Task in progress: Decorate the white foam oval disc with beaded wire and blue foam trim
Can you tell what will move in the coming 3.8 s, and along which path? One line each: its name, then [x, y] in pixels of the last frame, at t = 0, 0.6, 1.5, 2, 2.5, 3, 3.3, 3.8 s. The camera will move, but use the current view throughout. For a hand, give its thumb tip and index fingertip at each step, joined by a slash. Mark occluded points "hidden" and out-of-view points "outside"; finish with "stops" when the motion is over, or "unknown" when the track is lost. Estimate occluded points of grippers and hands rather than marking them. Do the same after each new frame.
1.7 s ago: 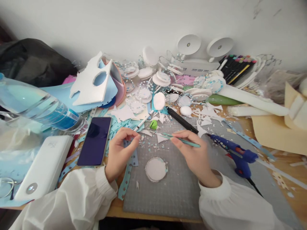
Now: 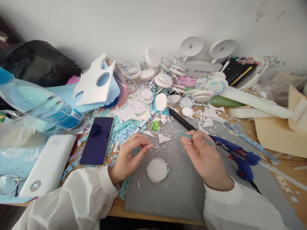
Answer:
teal tweezers: [196, 139] [179, 149] [182, 152] [181, 152] [180, 152] [179, 151] [182, 148] [179, 152]
left hand: [151, 145]/[152, 148] [151, 149]/[154, 145] [152, 148]/[153, 153] [153, 150]/[154, 154] [154, 151]/[153, 155] [155, 152]/[154, 156] stops
right hand: [195, 135]/[194, 141] [173, 147]/[173, 151] [176, 152]/[178, 152] [173, 152]/[177, 154] [173, 151]/[175, 154] [174, 148]/[178, 155] [178, 145]/[182, 152] [175, 149]/[177, 156]

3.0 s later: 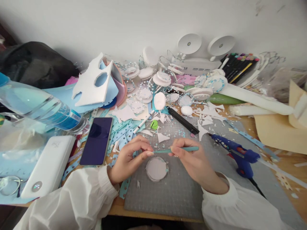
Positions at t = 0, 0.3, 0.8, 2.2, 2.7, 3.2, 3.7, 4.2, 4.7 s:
teal tweezers: [177, 150] [180, 147] [177, 151] [155, 181] [136, 173] [135, 173] [136, 175] [139, 179] [139, 181]
blue hot glue gun: [239, 151] [239, 151] [239, 151] [239, 151] [239, 151] [227, 149] [212, 147] [197, 152] [196, 153]
left hand: [154, 152]/[153, 155] [153, 152]/[153, 155] [153, 154]/[153, 156] [152, 159]/[153, 170] [147, 152]/[141, 167] [149, 153]/[140, 167] [152, 155]/[139, 169] [155, 162]/[138, 174] [156, 164]/[139, 176]
right hand: [172, 147]/[176, 154] [176, 144]/[181, 151] [173, 149]/[176, 155] [152, 176]/[146, 172] [227, 173]/[239, 173] unknown

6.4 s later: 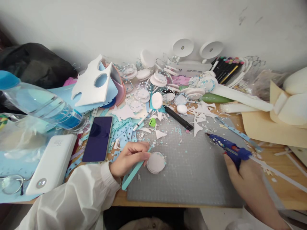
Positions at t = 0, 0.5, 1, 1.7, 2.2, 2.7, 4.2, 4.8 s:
teal tweezers: [136, 170] [135, 174] [134, 175] [150, 172] [195, 134] [193, 136] [190, 136] [191, 133]
left hand: [151, 153]/[142, 168] [152, 163]/[140, 175] [153, 164]/[140, 176] [153, 146]/[145, 160] [111, 132]/[101, 122] [110, 132]/[91, 125] [114, 140]/[109, 132] [158, 171]/[160, 151]
right hand: [225, 156]/[230, 165] [193, 170]/[188, 160] [167, 148]/[163, 148] [156, 166]/[146, 163] [187, 134]/[186, 135] [188, 136]/[186, 136] [185, 135]/[184, 135] [186, 133]/[186, 133]

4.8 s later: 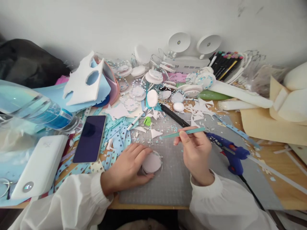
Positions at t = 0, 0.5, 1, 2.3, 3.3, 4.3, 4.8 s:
teal tweezers: [185, 132] [188, 141] [186, 144] [185, 145] [187, 139] [176, 138] [182, 129]
white foam disc with beaded wire: [152, 162] [157, 164] [157, 163] [156, 163] [156, 164] [155, 163] [157, 183]
left hand: [152, 173]/[153, 152] [149, 173]/[153, 160] [147, 172]/[152, 166] [148, 171]/[149, 165] [149, 173]/[148, 165] [148, 174]/[147, 170] [146, 197]/[141, 187]
right hand: [180, 132]/[180, 132] [185, 141]/[183, 142] [182, 143]/[180, 144] [178, 146]/[176, 147] [187, 139]/[183, 140] [177, 133]/[176, 135] [177, 129]/[182, 129]

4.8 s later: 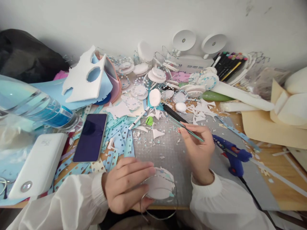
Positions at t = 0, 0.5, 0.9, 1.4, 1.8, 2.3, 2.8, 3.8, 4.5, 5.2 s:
teal tweezers: [186, 130] [166, 142] [168, 137] [179, 133] [191, 131] [192, 131] [188, 133] [178, 131] [176, 143] [174, 144]
white foam disc with beaded wire: [160, 184] [161, 195] [159, 173] [153, 167] stops
triangular white foam scrap: [157, 134] [157, 134] [157, 134] [157, 134] [157, 134] [151, 125] [137, 129] stops
left hand: [150, 199]/[145, 188] [152, 215]/[150, 196] [155, 185]/[159, 172] [145, 158]/[150, 155] [154, 142]/[155, 141] [151, 129]/[149, 126] [166, 197]/[158, 151] [148, 160]/[156, 145] [151, 144]/[151, 139] [150, 143]/[150, 145]
right hand: [181, 130]/[186, 130] [160, 141]/[159, 143] [162, 136]/[163, 137] [176, 132]/[180, 132] [188, 130]/[198, 130] [190, 128]/[199, 129] [184, 130]/[192, 130] [174, 129]/[178, 132] [174, 142]/[181, 146] [172, 142]/[178, 145]

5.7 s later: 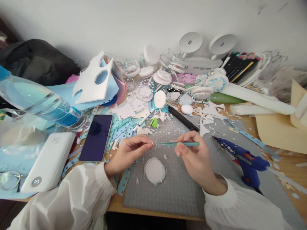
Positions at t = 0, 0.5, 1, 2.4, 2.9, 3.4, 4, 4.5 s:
teal tweezers: [178, 144] [177, 145] [186, 144] [133, 175] [129, 172] [129, 172] [133, 174] [133, 174]
blue hot glue gun: [246, 157] [246, 157] [246, 157] [243, 157] [270, 145] [192, 138] [188, 144] [188, 144]
left hand: [154, 145]/[155, 148] [153, 147]/[154, 149] [153, 146]/[155, 148] [147, 155]/[138, 166] [147, 150]/[138, 163] [150, 150]/[139, 163] [153, 155]/[138, 166] [153, 156]/[138, 166]
right hand: [178, 143]/[184, 142] [176, 143]/[184, 143] [183, 143]/[194, 148] [233, 164]/[235, 164] [231, 146]/[253, 163] [186, 145]/[194, 157] [184, 150]/[191, 159] [184, 149]/[191, 159]

